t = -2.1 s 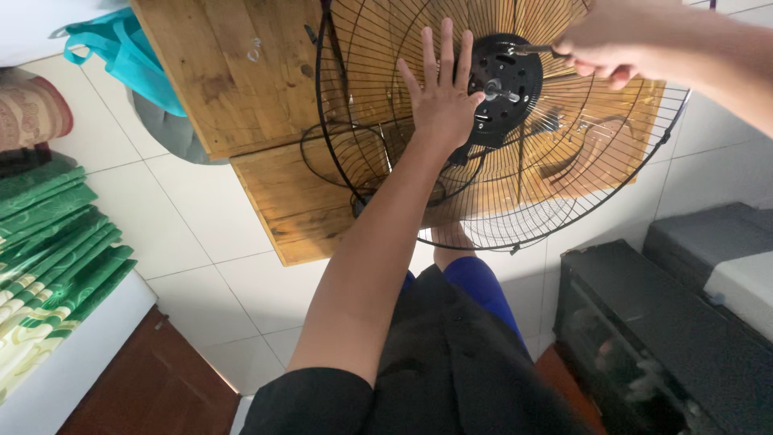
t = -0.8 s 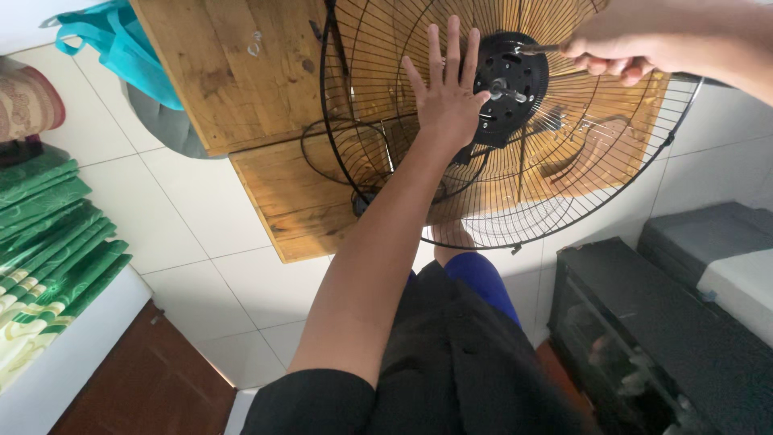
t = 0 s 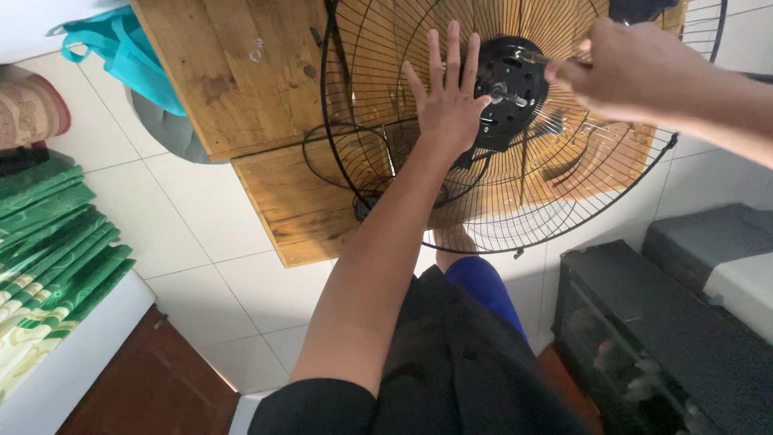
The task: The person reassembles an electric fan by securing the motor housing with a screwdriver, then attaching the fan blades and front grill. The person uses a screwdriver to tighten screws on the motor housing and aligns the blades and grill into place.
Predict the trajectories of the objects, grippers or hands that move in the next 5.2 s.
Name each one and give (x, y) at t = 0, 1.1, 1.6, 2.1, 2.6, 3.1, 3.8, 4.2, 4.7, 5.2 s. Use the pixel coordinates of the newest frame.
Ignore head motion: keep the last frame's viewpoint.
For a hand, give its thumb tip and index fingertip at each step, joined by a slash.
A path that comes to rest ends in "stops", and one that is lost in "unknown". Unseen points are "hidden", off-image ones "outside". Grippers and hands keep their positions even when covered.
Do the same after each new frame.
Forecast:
black-handled screwdriver: (542, 62) (544, 56) (548, 53) (548, 63) (540, 64) (559, 58) (568, 46) (548, 60) (562, 49) (543, 54)
right hand: (559, 75)/(595, 77) (562, 55)/(589, 88) (587, 67)/(610, 69) (557, 81)/(592, 89) (572, 95)/(595, 101) (570, 87)/(599, 57) (575, 31)/(590, 75) (587, 82)/(589, 48) (555, 32)/(559, 62) (577, 81)/(604, 77)

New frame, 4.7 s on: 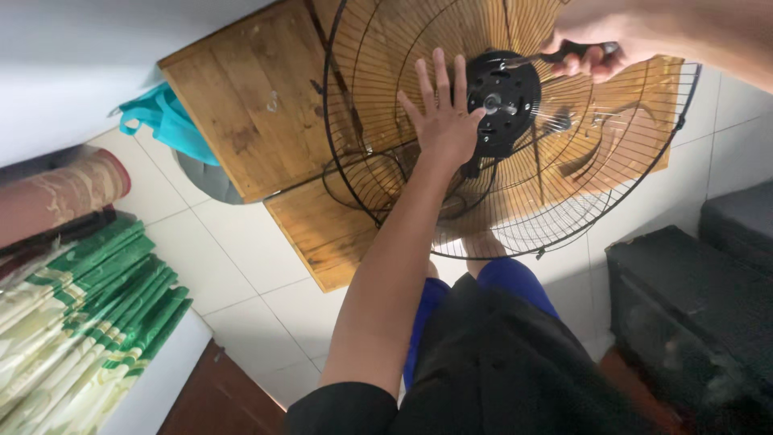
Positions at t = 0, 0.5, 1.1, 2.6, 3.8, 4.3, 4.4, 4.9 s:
black-handled screwdriver: (553, 56) (536, 63) (551, 55) (544, 66) (535, 63) (520, 66) (519, 72) outside
right hand: (544, 41)/(552, 67) (572, 84)/(599, 77) (551, 48)/(572, 83) (580, 80)/(607, 75) (559, 82)/(585, 77) (548, 70)/(573, 78) (549, 67)/(574, 75) (740, 156)/(732, 149)

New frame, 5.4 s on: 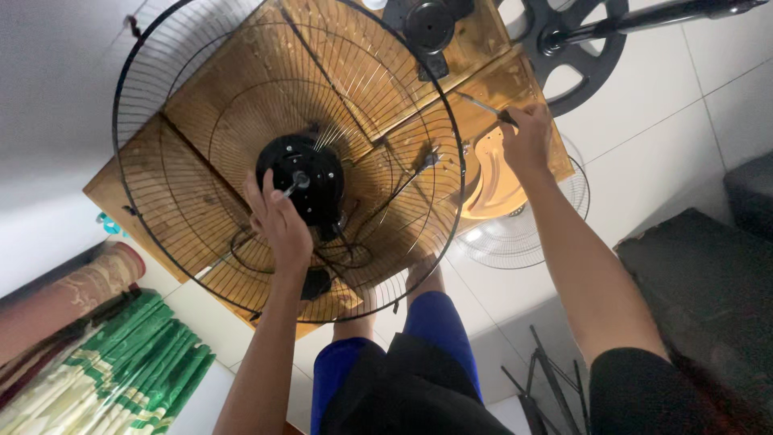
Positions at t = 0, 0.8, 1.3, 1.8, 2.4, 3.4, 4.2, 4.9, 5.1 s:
black-handled screwdriver: (493, 111) (470, 107) stops
black wire fan grill with motor: (300, 180) (305, 193) (322, 188) (296, 210) (291, 196) (272, 207) (278, 217) (286, 208) (282, 197)
orange fan blade: (494, 176) (494, 176) (494, 176) (494, 176) (483, 171) (512, 215) (498, 296) (487, 197) (472, 179)
left hand: (276, 195)/(270, 171) (288, 236)/(265, 201) (313, 277)/(307, 249) (355, 268)/(357, 249) (368, 260)/(373, 238) (302, 307)/(298, 291) (337, 320)/(322, 304) (357, 307)/(339, 281) (331, 292)/(312, 278)
right hand: (501, 127)/(504, 117) (466, 340)/(455, 331) (457, 402)/(438, 373) (463, 247)/(453, 244) (466, 185)/(524, 186) (536, 243)/(541, 235) (521, 326)/(528, 314) (507, 223)/(505, 217) (488, 206)/(488, 200)

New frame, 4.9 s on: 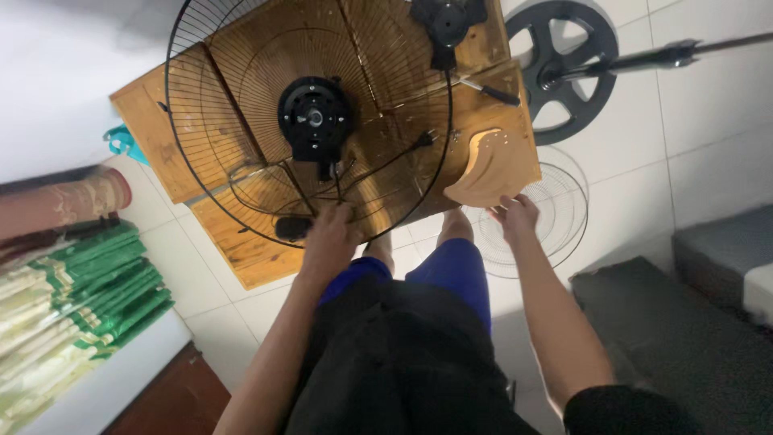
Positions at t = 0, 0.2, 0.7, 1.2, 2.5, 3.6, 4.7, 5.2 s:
black wire fan grill with motor: (315, 117) (314, 102) (328, 95) (314, 81) (319, 98) (323, 91) (313, 86) (313, 86)
orange fan blade: (493, 172) (481, 156) (488, 146) stops
black three-armed blade hub: (448, 23) (448, 23) (448, 23) outside (296, 104) (305, 94) (303, 86) (291, 81)
left hand: (359, 231)/(347, 204) (342, 203)/(326, 187) (388, 176)/(383, 177) (368, 207)/(367, 214) (334, 186)/(294, 154) (320, 169)/(279, 144) (236, 127)/(221, 129) (302, 98)/(255, 99)
right hand: (506, 198)/(505, 194) (490, 184)/(490, 180) (489, 51)/(504, 18) outside (304, 131)/(272, 75) (325, 122)/(284, 79) outside outside

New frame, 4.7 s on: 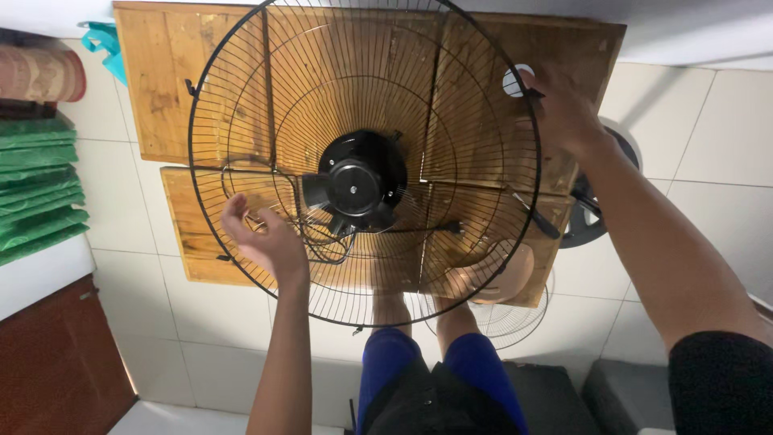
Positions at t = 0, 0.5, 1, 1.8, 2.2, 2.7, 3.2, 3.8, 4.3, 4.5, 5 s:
black three-armed blade hub: (354, 190) (344, 179) (354, 189) (370, 185) (374, 186) (371, 187) stops
white round spinner cap: (517, 81) (596, 117) (352, 192) (377, 186) (369, 196) (376, 190) (368, 195) (371, 189) stops
left hand: (264, 205)/(245, 198) (349, 210)/(299, 188) (351, 227)/(313, 187) (357, 226)/(324, 184) (357, 226)/(327, 184) (354, 227)/(325, 184) (356, 225)/(327, 184) (356, 228)/(327, 186) (351, 229)/(324, 187) stops
right hand: (522, 117)/(524, 73) (581, 119)/(599, 113) (329, 227)/(331, 197) (334, 220)/(365, 204) (335, 229)/(339, 198) (336, 214)/(357, 201) (337, 237)/(341, 199) (336, 229)/(354, 199) (331, 228)/(357, 190) (338, 223)/(357, 189) (337, 226)/(366, 203)

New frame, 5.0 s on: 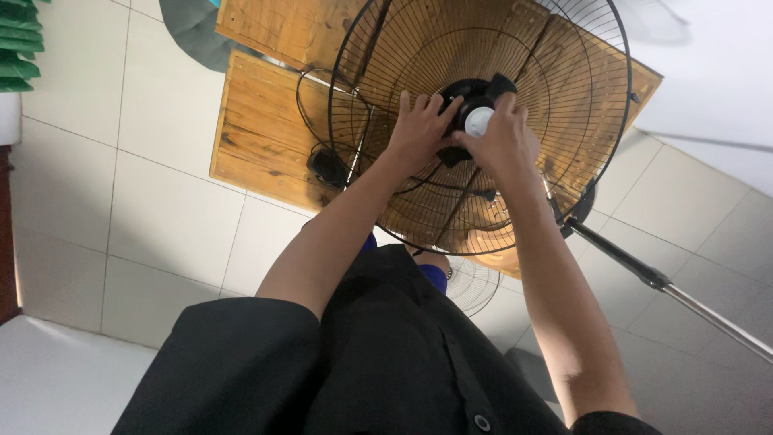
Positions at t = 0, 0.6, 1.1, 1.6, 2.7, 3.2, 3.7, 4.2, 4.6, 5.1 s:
black wire fan grill with motor: (471, 115) (471, 115) (471, 115) (458, 120) (459, 121) (459, 124) (465, 116) (482, 119) (488, 125) (488, 125)
black three-armed blade hub: (476, 120) (472, 126) (479, 135) (466, 123) (467, 124) (470, 126) (477, 120) (489, 125) stops
white round spinner cap: (479, 122) (476, 130) (483, 136) (465, 127) (471, 129) (472, 132) (476, 125) (491, 126) stops
left hand: (453, 145)/(458, 98) (461, 156)/(444, 120) (423, 92)/(413, 82) (481, 160)/(435, 127) (437, 135)/(425, 102) (468, 180)/(441, 136) (448, 161)/(446, 118) (444, 130)/(463, 93) (466, 163)/(453, 132) (495, 169)/(462, 140)
right hand: (467, 134)/(495, 124) (483, 144)/(484, 120) (475, 144)/(494, 143) (457, 131)/(474, 129) (467, 120)/(487, 130) (472, 132)/(487, 118) (472, 133)/(477, 113) (491, 142)/(489, 123) (490, 129)/(510, 135) (488, 139)/(504, 121)

